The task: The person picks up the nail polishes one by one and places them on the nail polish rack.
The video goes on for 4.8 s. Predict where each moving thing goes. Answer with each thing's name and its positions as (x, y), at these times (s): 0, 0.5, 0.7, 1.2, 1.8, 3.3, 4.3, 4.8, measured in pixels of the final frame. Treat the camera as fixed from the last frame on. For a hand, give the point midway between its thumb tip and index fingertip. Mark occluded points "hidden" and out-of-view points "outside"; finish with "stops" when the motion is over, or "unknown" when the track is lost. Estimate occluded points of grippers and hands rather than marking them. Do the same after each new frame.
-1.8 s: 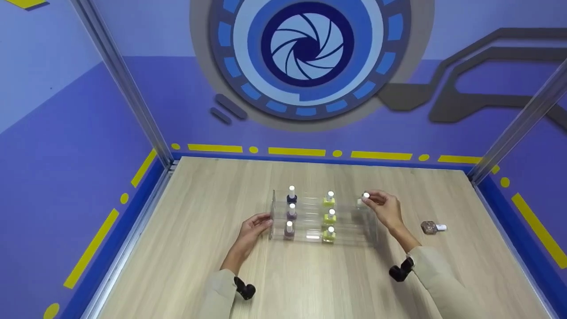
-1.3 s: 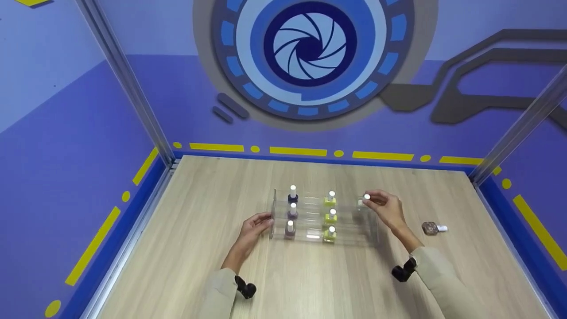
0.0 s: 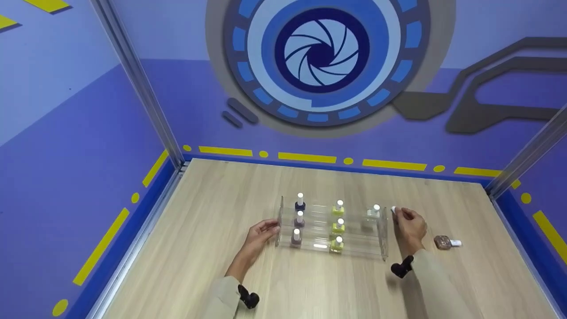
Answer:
dark plum nail polish bottle: (396, 213) (398, 217) (398, 220) (404, 228) (408, 234) (410, 231) (396, 228) (387, 226)
right hand: (403, 213) (399, 218) (399, 222) (405, 227) (413, 231) (414, 228) (402, 227) (391, 227)

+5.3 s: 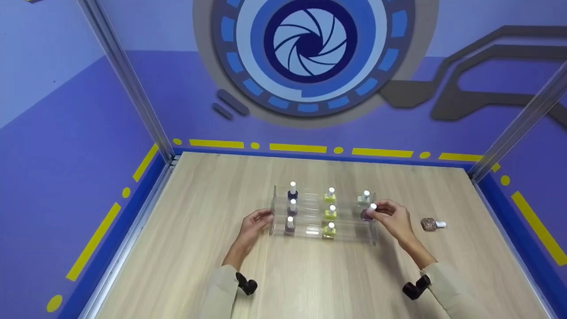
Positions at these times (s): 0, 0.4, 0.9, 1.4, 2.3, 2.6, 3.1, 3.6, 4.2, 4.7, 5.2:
right hand: (373, 212) (372, 213) (369, 214) (367, 215) (426, 213) (444, 227) (444, 236) (441, 233) (441, 231) (446, 233) (445, 227)

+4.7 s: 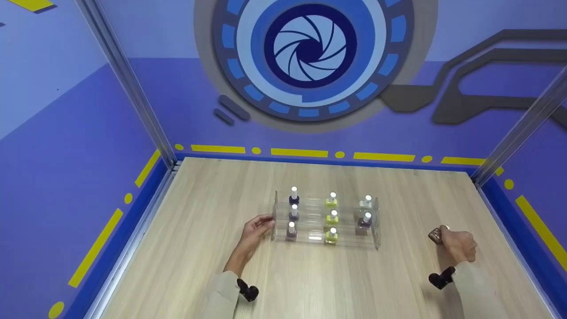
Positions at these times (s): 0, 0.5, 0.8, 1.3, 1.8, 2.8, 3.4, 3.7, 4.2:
brown glitter nail polish bottle: (438, 234) (441, 236) (443, 238) (439, 236) (430, 231) (409, 221) (392, 222) (383, 227) (374, 233)
right hand: (449, 238) (449, 232) (451, 231) (446, 231) (435, 226) (416, 217) (398, 219) (389, 224) (380, 231)

